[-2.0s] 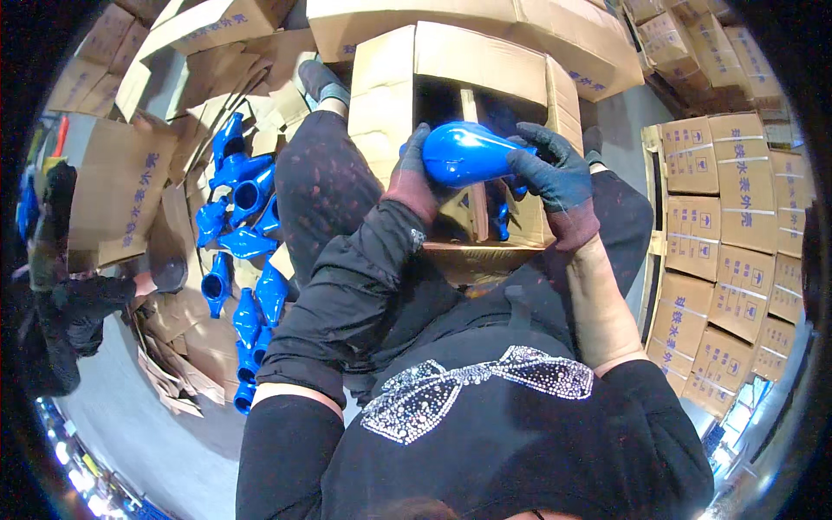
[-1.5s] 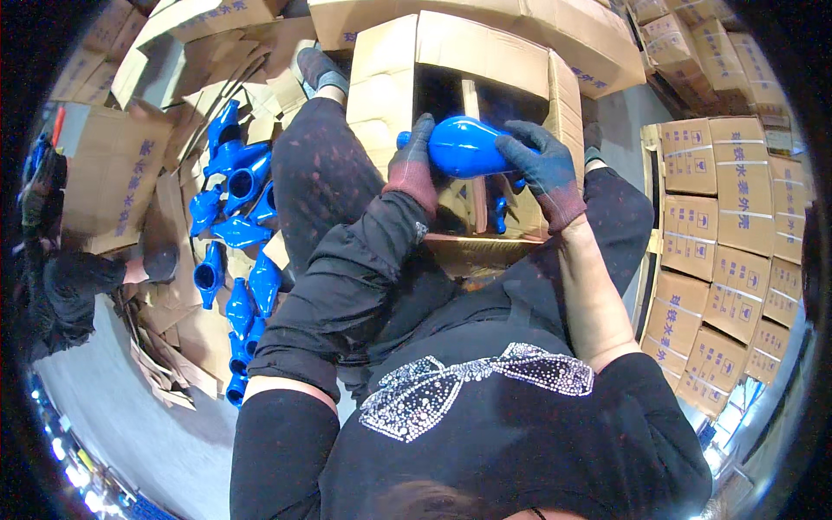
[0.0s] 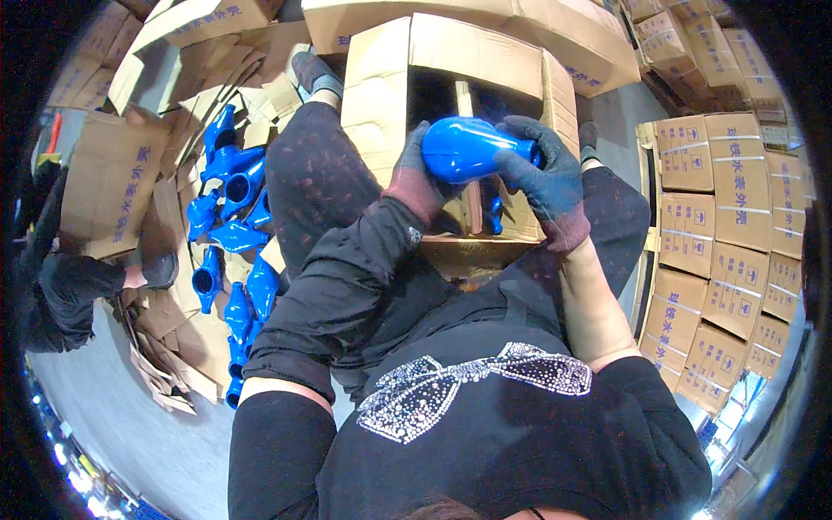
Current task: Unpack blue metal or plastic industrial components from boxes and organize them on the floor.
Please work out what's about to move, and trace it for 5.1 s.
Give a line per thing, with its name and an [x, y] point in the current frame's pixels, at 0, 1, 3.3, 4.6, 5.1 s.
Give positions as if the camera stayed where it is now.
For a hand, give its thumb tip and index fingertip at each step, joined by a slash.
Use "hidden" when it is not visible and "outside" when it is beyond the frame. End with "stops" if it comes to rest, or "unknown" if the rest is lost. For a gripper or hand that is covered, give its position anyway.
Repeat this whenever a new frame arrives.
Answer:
glossy blue valve housing: [468, 149] [464, 157] hidden [208, 271] [208, 271]
glossy blue valve housing: hidden hidden [482, 149] [439, 222] [384, 318]
glossy blue valve housing: hidden hidden hidden [579, 210] [526, 199]
left hand: [433, 125]/[457, 129] [501, 200]/[507, 166] [198, 285]/[184, 278] [430, 275]/[443, 282] [382, 372]/[351, 313]
right hand: [502, 156]/[510, 127] [454, 174]/[463, 128] [477, 168]/[489, 146] [588, 276]/[581, 278] [555, 248]/[567, 194]

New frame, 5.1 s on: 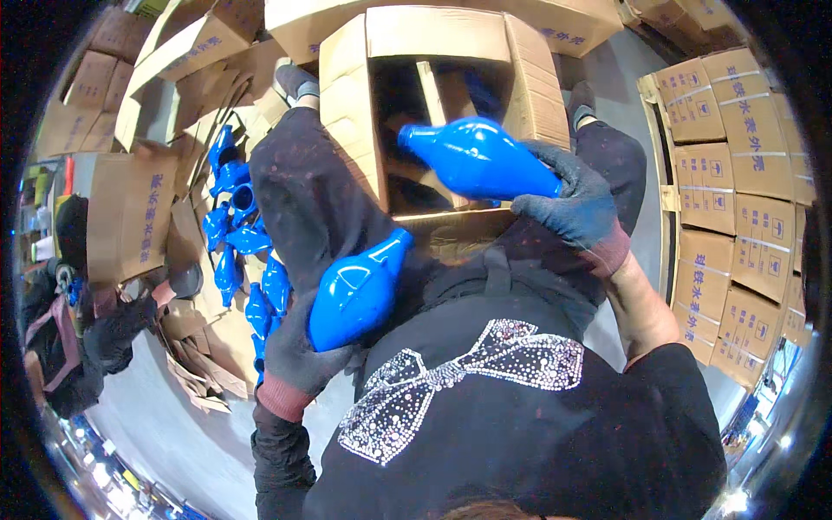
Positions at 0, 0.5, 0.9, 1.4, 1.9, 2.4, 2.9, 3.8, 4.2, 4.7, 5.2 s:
glossy blue valve housing: [356, 294] [328, 336] [338, 329] [331, 328] [325, 312] [317, 299] [311, 316] [330, 338] [288, 297] [283, 294] [288, 329]
glossy blue valve housing: [478, 159] [426, 208] [405, 219] [395, 211] [379, 205] [380, 203] [342, 214] [356, 269] [337, 250] [322, 213] [241, 211]
left hand: [357, 346]/[325, 290] [321, 391]/[286, 327] [333, 386]/[303, 327] [320, 379]/[295, 322] [302, 352]/[281, 311] [282, 319]/[288, 273] [327, 341]/[291, 285] [363, 341]/[316, 306] [273, 279]/[262, 248] [226, 267]/[245, 253] [232, 289]/[272, 264]
right hand: [517, 204]/[526, 146] [465, 238]/[462, 182] [450, 245]/[438, 186] [436, 221]/[425, 175] [419, 195]/[412, 146] [413, 215]/[399, 152] [347, 225]/[331, 174] [338, 309]/[315, 273] [329, 189]/[327, 173] [341, 108]/[335, 129] [275, 92]/[268, 109]

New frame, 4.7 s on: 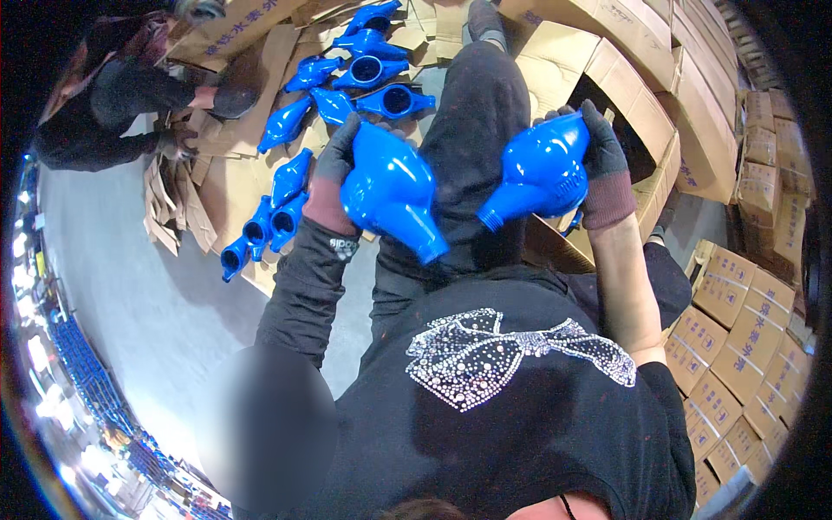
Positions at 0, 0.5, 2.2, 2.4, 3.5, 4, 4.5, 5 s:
glossy blue valve housing: [390, 188] [404, 232] hidden [259, 154] stops
glossy blue valve housing: [542, 169] [508, 107] [261, 126] [265, 109] [266, 127] stops
left hand: [354, 118]/[383, 122] [384, 147]/[428, 157] [266, 108]/[272, 99] [241, 112]/[240, 103] [619, 117]/[629, 134] [635, 197]/[640, 202] [644, 211]/[646, 208] [643, 215]/[643, 210]
right hand: [588, 107]/[565, 112] [564, 47]/[537, 46] [661, 188]/[656, 180] [623, 179]/[628, 176] [643, 228]/[631, 211] [638, 190]/[648, 165] [629, 190]/[643, 166] [632, 195]/[642, 175]

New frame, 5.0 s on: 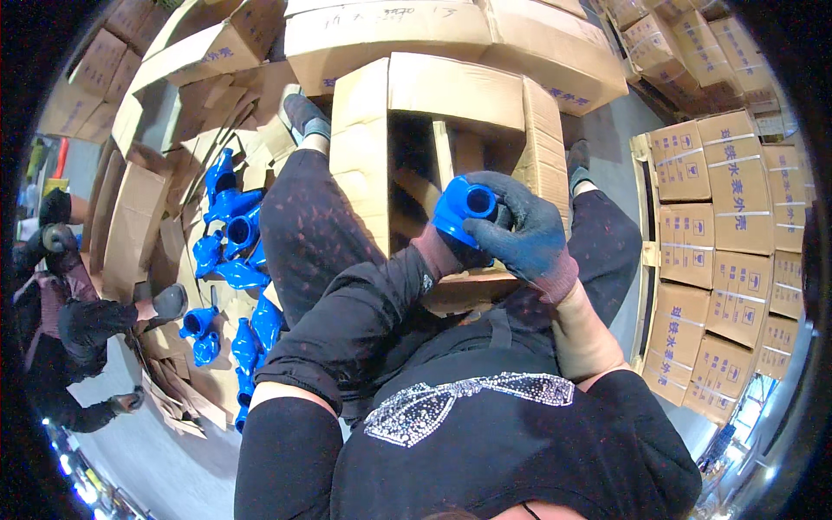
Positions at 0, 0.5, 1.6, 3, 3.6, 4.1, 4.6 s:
glossy blue valve housing: [465, 212] [516, 167] [227, 302] stops
glossy blue valve housing: [483, 242] [483, 242] [483, 242] [509, 200] [476, 231] [463, 224] [443, 232]
left hand: [512, 216]/[511, 208] [435, 161]/[459, 184] [203, 318]/[208, 309] [488, 346]/[508, 298] [487, 266]/[464, 192] [481, 256]/[459, 194] [421, 191]/[462, 202]
right hand: [468, 225]/[474, 186] [619, 175]/[596, 136] [481, 203]/[480, 193] [537, 182]/[513, 180] [513, 211]/[484, 217] [498, 217]/[474, 216] [471, 241]/[463, 218]

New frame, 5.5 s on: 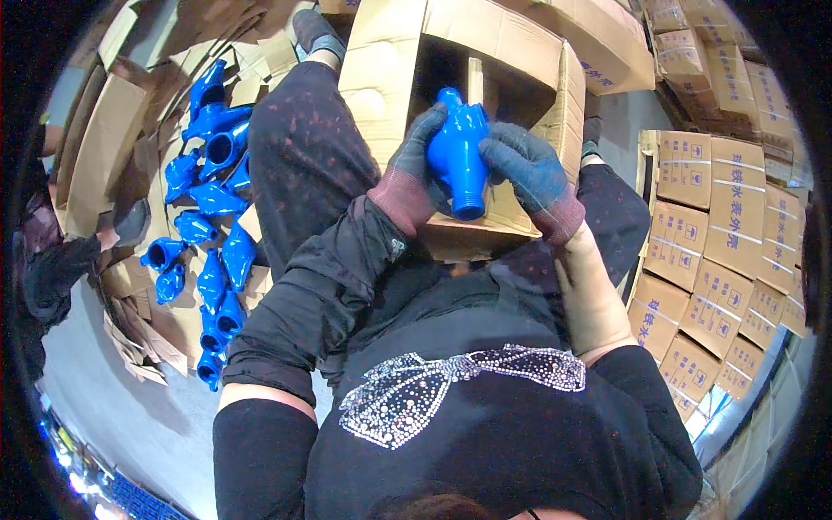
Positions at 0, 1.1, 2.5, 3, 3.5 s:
glossy blue valve housing: [460, 152] [458, 156] [444, 147] [252, 355] [286, 381]
left hand: [437, 106]/[474, 116] [435, 107]/[483, 124] [422, 112]/[478, 117] [236, 351]/[240, 316] [268, 384]/[268, 361]
right hand: [484, 149]/[475, 141] [466, 163]/[463, 150] [474, 174]/[469, 143] [472, 82]/[454, 72] [471, 146]/[454, 128]

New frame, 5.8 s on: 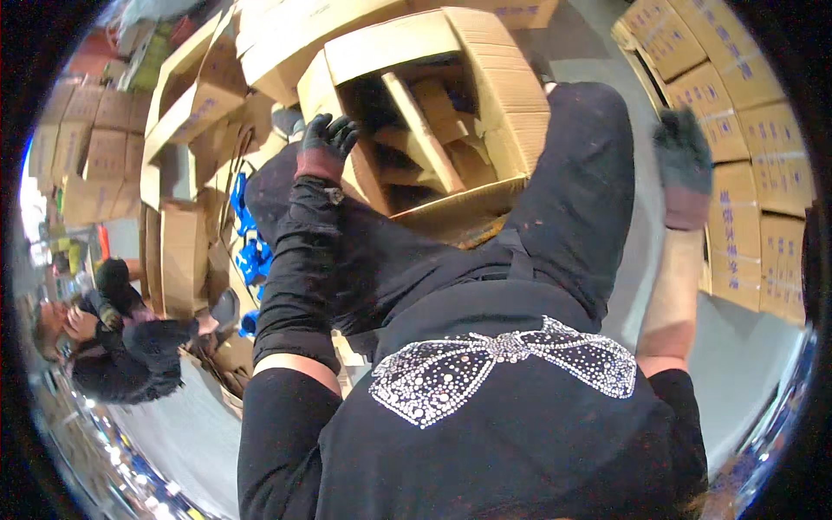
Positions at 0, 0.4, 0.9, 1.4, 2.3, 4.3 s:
glossy blue valve housing: hidden hidden [430, 164] [436, 179] [381, 140] [377, 143]
left hand: [318, 116]/[330, 115] [327, 97]/[343, 92] [299, 118]/[315, 106] [313, 110]/[326, 102] [348, 115]/[388, 102] [381, 146]/[397, 125]
right hand: [685, 137]/[677, 110] [414, 191]/[409, 192] [425, 202]/[431, 200] [432, 177]/[433, 179] [378, 102]/[374, 96] [382, 115]/[384, 119]

